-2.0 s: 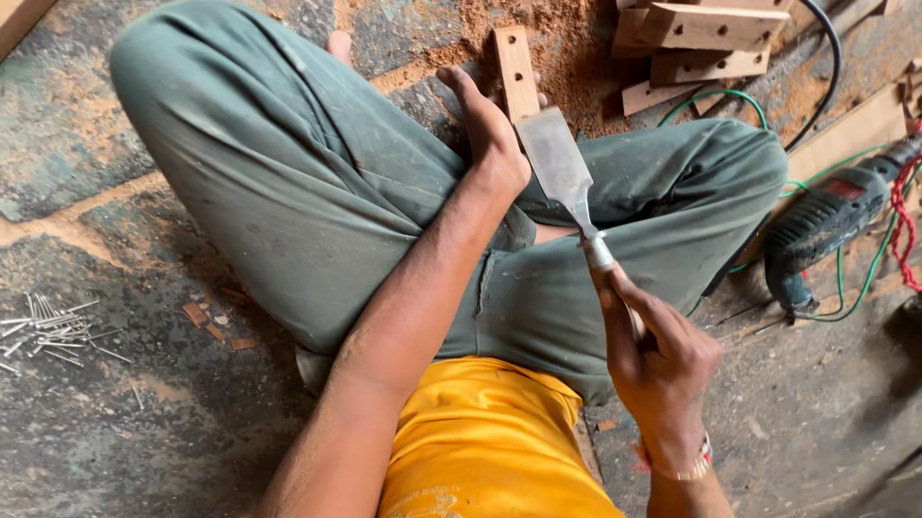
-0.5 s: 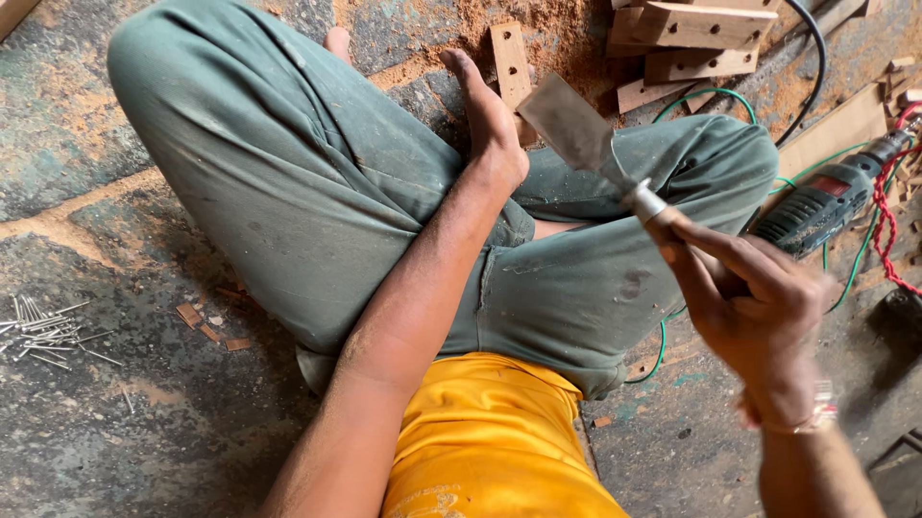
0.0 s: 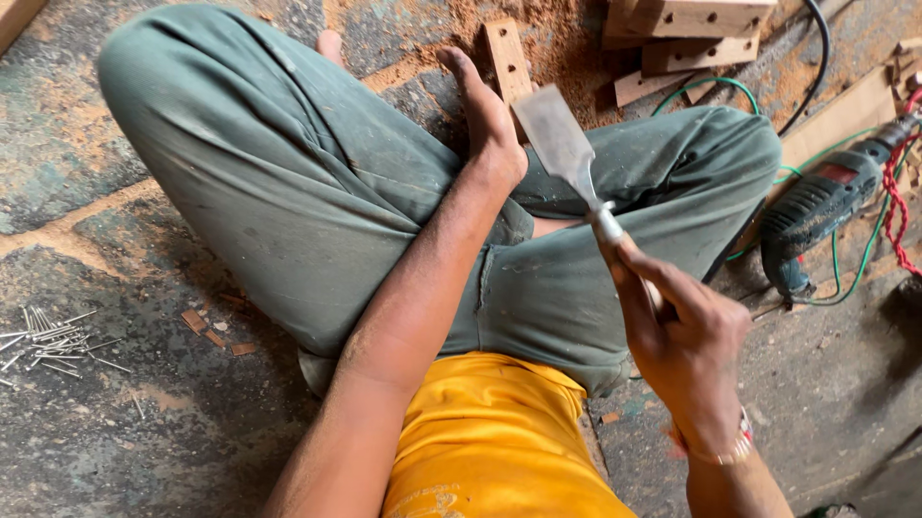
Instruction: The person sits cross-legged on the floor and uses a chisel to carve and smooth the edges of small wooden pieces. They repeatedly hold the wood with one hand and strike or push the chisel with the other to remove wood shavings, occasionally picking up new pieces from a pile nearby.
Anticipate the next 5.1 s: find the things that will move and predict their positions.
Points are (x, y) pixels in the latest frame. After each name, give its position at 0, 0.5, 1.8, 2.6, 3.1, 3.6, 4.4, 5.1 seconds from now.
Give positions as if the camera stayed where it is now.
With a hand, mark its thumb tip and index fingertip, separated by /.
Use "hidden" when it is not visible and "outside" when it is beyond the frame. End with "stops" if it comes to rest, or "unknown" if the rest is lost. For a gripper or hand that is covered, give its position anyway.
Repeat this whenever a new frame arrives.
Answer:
wide steel chisel with wooden handle: (595, 204) (567, 142) (720, 102) (693, 98) (648, 114) (590, 181) (585, 190) (569, 130)
small drilled wooden block: (509, 72) (511, 79) outside outside outside hidden hidden hidden
small drilled wooden block: hidden hidden outside outside (529, 67) (514, 69) (528, 58) (522, 56)
left hand: (444, 60)/(508, 54) (445, 57)/(469, 63) outside outside (517, 76)/(527, 59) (500, 87)/(540, 102) (521, 97)/(563, 105) (514, 82)/(550, 119)
right hand: (625, 273)/(634, 254) (581, 188)/(586, 180) (659, 184)/(677, 151) (606, 167)/(641, 129) (601, 189)/(633, 143) (586, 252)/(614, 202) (593, 221)/(599, 193) (588, 189)/(595, 162)

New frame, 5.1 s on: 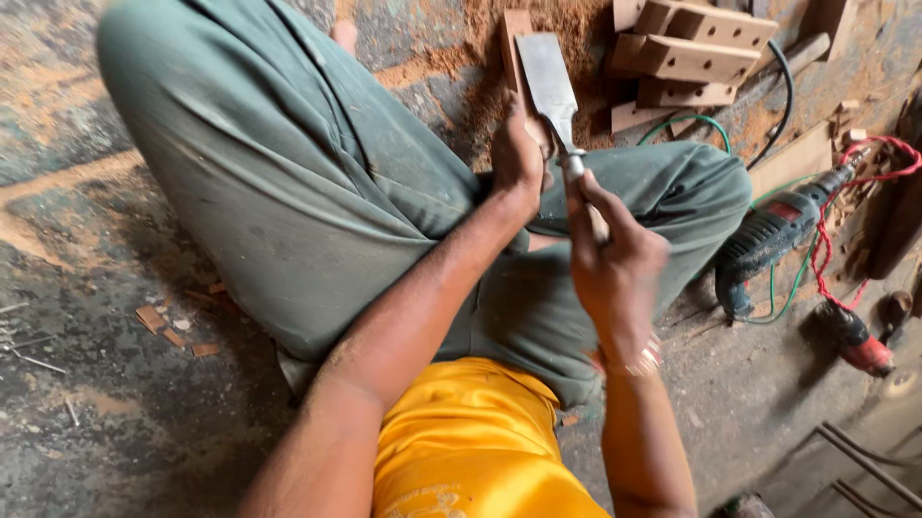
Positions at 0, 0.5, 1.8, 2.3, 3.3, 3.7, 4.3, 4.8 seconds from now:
wide steel chisel with wooden handle: (568, 147) (567, 136) (597, 147) (576, 150) (587, 148) (584, 156) (565, 139) (571, 159)
small drilled wooden block: (519, 66) (520, 67) (520, 72) outside (484, 61) (505, 73) (518, 73) (521, 69)
left hand: (505, 89)/(536, 130) (514, 109)/(548, 140) (505, 77)/(521, 90) (464, 12)/outside (469, 90)/(447, 94) (509, 73)/(510, 89) (479, 57)/(512, 93) (481, 60)/(478, 68)
right hand: (581, 205)/(590, 180) (580, 191)/(588, 173) (605, 210)/(617, 189) (582, 208)/(597, 189) (590, 205)/(602, 188) (593, 211)/(606, 193) (573, 193)/(579, 186) (575, 210)/(585, 197)

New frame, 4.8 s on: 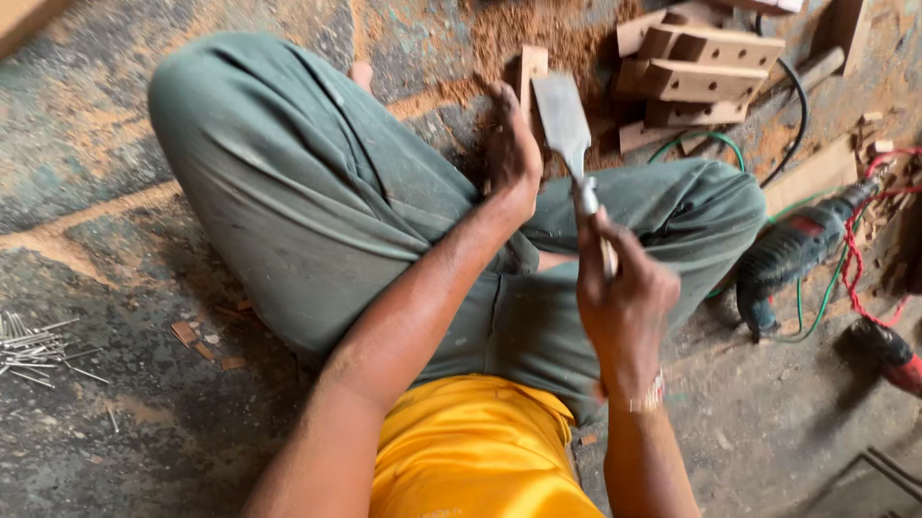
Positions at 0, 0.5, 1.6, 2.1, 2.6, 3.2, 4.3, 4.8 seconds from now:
wide steel chisel with wooden handle: (581, 180) (574, 180) (582, 231) (576, 185) (605, 156) (576, 217) (572, 207) (580, 205)
left hand: (493, 88)/(493, 93) (490, 87)/(484, 88) (465, 78)/(522, 93) (467, 74)/(512, 81) (521, 101)/(516, 108) (487, 86)/(516, 92) (483, 89)/(477, 90) (485, 86)/(477, 84)
right hand: (586, 229)/(595, 216) (582, 225)/(588, 216) (583, 282)/(595, 268) (573, 236)/(583, 224) (613, 214)/(628, 198) (592, 273)/(602, 261) (583, 275)/(591, 267) (583, 258)/(590, 256)

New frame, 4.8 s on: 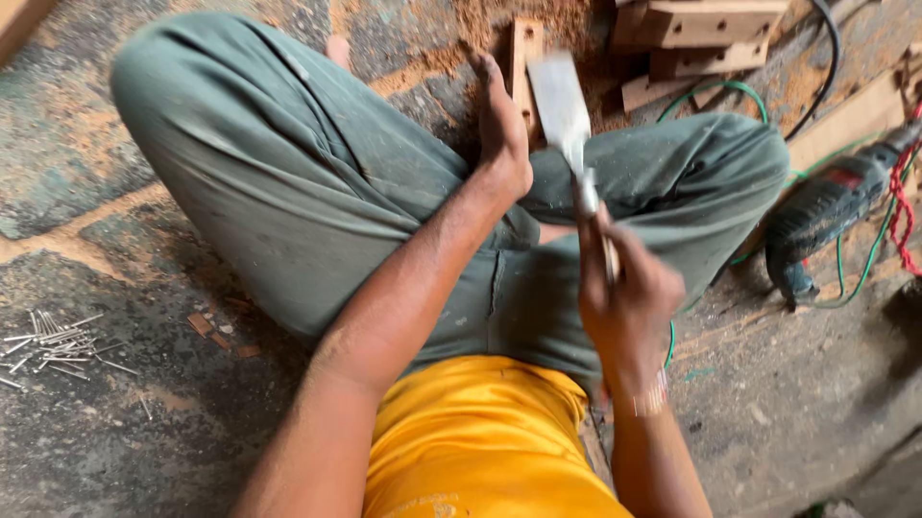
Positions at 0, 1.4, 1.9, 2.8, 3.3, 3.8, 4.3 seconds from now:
wide steel chisel with wooden handle: (581, 173) (564, 173) (595, 113) (578, 134) (564, 170) (558, 168) (553, 152)
small drilled wooden block: (527, 78) (511, 69) (522, 11) (503, 75) (500, 87) (512, 82) (511, 88)
left hand: (479, 57)/(475, 56) (462, 56)/(491, 58) (521, 58)/(498, 22) (494, 91)/(493, 87) (478, 73)/(522, 79) (473, 71)/(505, 76) (477, 77)/(510, 78)
right hand: (587, 229)/(594, 226) (570, 215)/(577, 203) (610, 187)/(611, 167) (593, 199)/(600, 181) (582, 229)/(590, 207) (577, 208)/(582, 196) (569, 208)/(573, 199)

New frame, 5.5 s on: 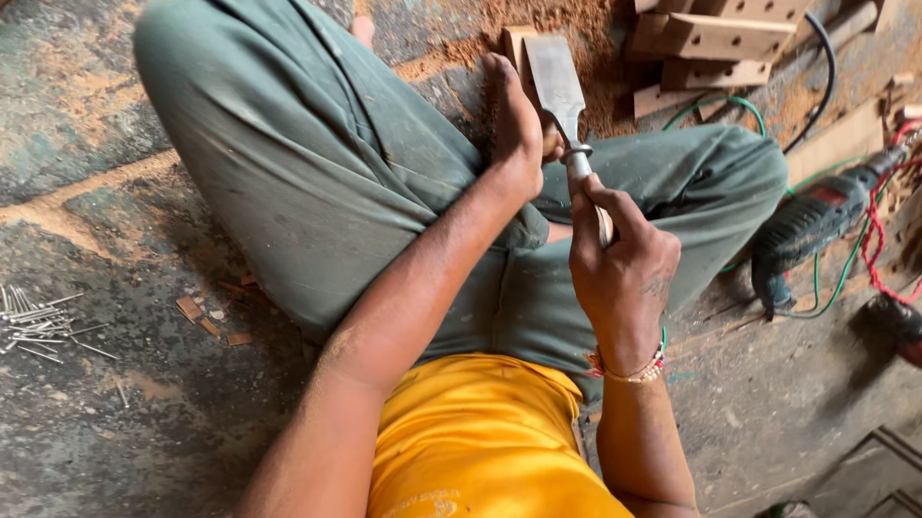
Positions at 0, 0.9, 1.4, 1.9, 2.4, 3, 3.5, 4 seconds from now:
wide steel chisel with wooden handle: (572, 145) (575, 154) (581, 214) (589, 171) (579, 147) (650, 140) (704, 155) (715, 138)
small drilled wooden block: (524, 83) (515, 83) (516, 75) (514, 81) (514, 81) (536, 56) outside outside
left hand: (490, 61)/(525, 77) (463, 61)/(514, 75) (458, 46)/(493, 47) (471, 55)/(522, 63) (472, 51)/(529, 80) (523, 65)/(492, 74) outside outside
right hand: (583, 199)/(593, 198) (582, 218)/(590, 204) (592, 258)/(601, 243) (595, 235)/(602, 230) (585, 190)/(592, 190) (647, 207)/(653, 189) (660, 225)/(671, 188) (666, 211)/(674, 192)

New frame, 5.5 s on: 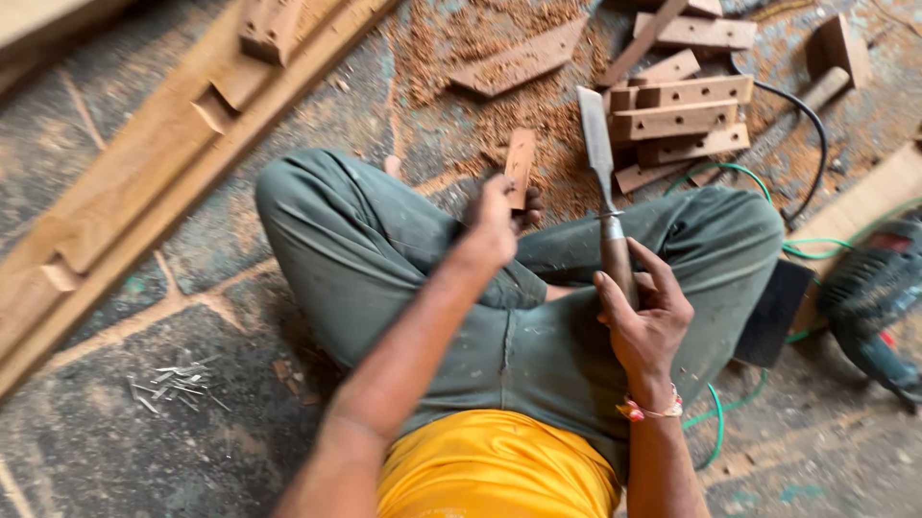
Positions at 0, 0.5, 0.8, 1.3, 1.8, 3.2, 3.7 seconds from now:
wide steel chisel with wooden handle: (609, 210) (566, 248) (564, 247) (570, 246) (581, 264) (589, 259) (580, 259)
small drilled wooden block: (519, 168) (533, 179) (539, 161) (554, 163) (557, 181) (556, 185) (548, 181)
left hand: (508, 176)/(527, 177) (506, 181)/(556, 181) (507, 176)/(543, 167) (547, 194)/(582, 195) (523, 188)/(571, 185) (535, 190)/(573, 207) (531, 193)/(565, 187)
right hand: (600, 276)/(631, 241) (576, 298)/(582, 273) (577, 308)/(582, 286) (582, 298)/(595, 275) (594, 307)/(604, 288) (605, 298)/(617, 274) (601, 304)/(611, 287)

